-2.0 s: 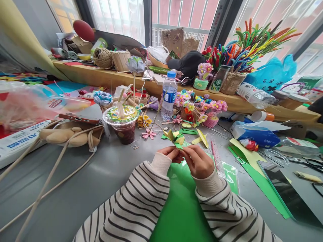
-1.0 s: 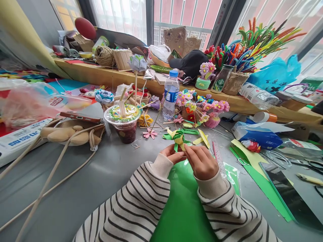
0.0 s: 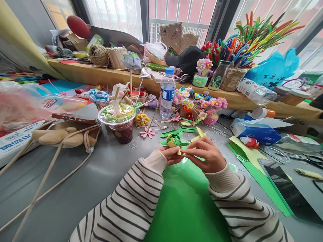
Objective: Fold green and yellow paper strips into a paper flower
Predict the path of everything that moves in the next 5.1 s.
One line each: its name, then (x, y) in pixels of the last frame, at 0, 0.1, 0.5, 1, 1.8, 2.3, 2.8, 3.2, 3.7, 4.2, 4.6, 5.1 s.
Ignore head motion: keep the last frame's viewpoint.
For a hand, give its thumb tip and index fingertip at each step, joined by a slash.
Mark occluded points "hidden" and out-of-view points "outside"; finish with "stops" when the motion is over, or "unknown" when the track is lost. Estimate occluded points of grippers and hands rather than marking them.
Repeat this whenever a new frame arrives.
left hand: (180, 148)/(181, 147) (179, 147)/(180, 148) (179, 148)/(181, 150) (179, 147)/(180, 150) (181, 154)/(179, 144) (180, 151)/(177, 145) (181, 150)/(178, 145) (180, 149)/(177, 145) (179, 151)/(176, 144) (180, 151)/(176, 144) (181, 149)/(173, 145) (181, 149)/(172, 145)
right hand: (187, 154)/(182, 151) (187, 154)/(182, 151) (186, 154)/(180, 150) (183, 154)/(180, 149) (190, 149)/(187, 143) (188, 151)/(184, 146) (186, 152)/(183, 147) (186, 152)/(182, 147) (185, 153)/(181, 149) (185, 154)/(180, 150) (183, 154)/(180, 146) (183, 152)/(179, 147)

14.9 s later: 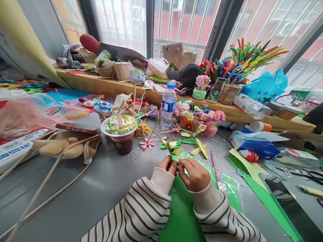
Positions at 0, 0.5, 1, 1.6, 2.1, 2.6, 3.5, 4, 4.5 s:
left hand: (177, 160)/(177, 165) (178, 160)/(178, 165) (179, 160)/(179, 167) (177, 159)/(177, 165) (179, 159)/(182, 165) (182, 160)/(172, 155) (177, 155)/(166, 146) (175, 155)/(168, 148) unknown
right hand: (180, 164)/(178, 161) (184, 163)/(179, 161) (184, 164)/(179, 163) (183, 163)/(178, 161) (185, 164)/(179, 162) (191, 158)/(186, 155) (184, 163)/(183, 168) stops

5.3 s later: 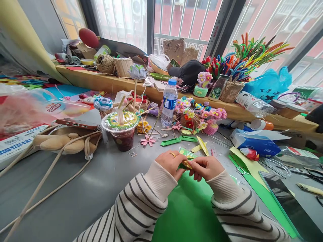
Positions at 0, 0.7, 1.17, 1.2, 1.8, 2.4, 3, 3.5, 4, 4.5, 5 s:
green and yellow paper flower: (185, 161) (184, 159) (184, 161) (184, 161) (183, 162) (185, 167) (185, 165) (186, 172) (188, 182) (190, 192) (189, 184)
left hand: (183, 168)/(186, 161) (182, 160)/(186, 159) (182, 161)/(187, 156) (182, 161)/(186, 155) (181, 161)/(183, 155) (185, 166)/(186, 164) (185, 164)/(185, 163) (186, 170)/(187, 167) (191, 174)/(188, 168) (195, 181)/(186, 173) (192, 175)/(184, 166)
right hand: (186, 161)/(188, 172) (188, 160)/(187, 166) (189, 160)/(185, 153) (189, 160)/(185, 153) (189, 161)/(187, 156) (190, 168)/(187, 167) (190, 164)/(187, 165) (194, 170)/(192, 168) (193, 170)/(194, 171) (188, 171)/(193, 175) (188, 165)/(190, 169)

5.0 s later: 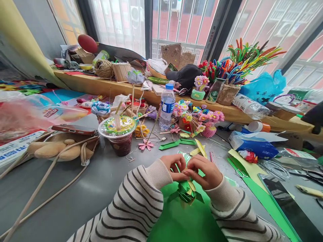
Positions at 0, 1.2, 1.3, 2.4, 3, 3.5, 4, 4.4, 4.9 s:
green and yellow paper flower: (187, 190) (185, 174) (186, 174) (188, 162) (187, 162) (188, 162) (188, 162) (187, 162) (184, 154)
left hand: (191, 180)/(183, 171) (191, 174)/(189, 166) (192, 176)/(189, 167) (190, 172)/(189, 155) (185, 170)/(190, 162) (186, 170)/(193, 164) (186, 168)/(193, 165) (185, 168)/(193, 164) (188, 165)/(191, 160)
right hand: (186, 170)/(189, 174) (187, 160)/(193, 163) (188, 160)/(193, 163) (199, 163)/(203, 159) (201, 163)/(200, 162) (201, 164)/(199, 165) (199, 164)/(198, 166) (199, 163)/(198, 165) (195, 159)/(194, 160)

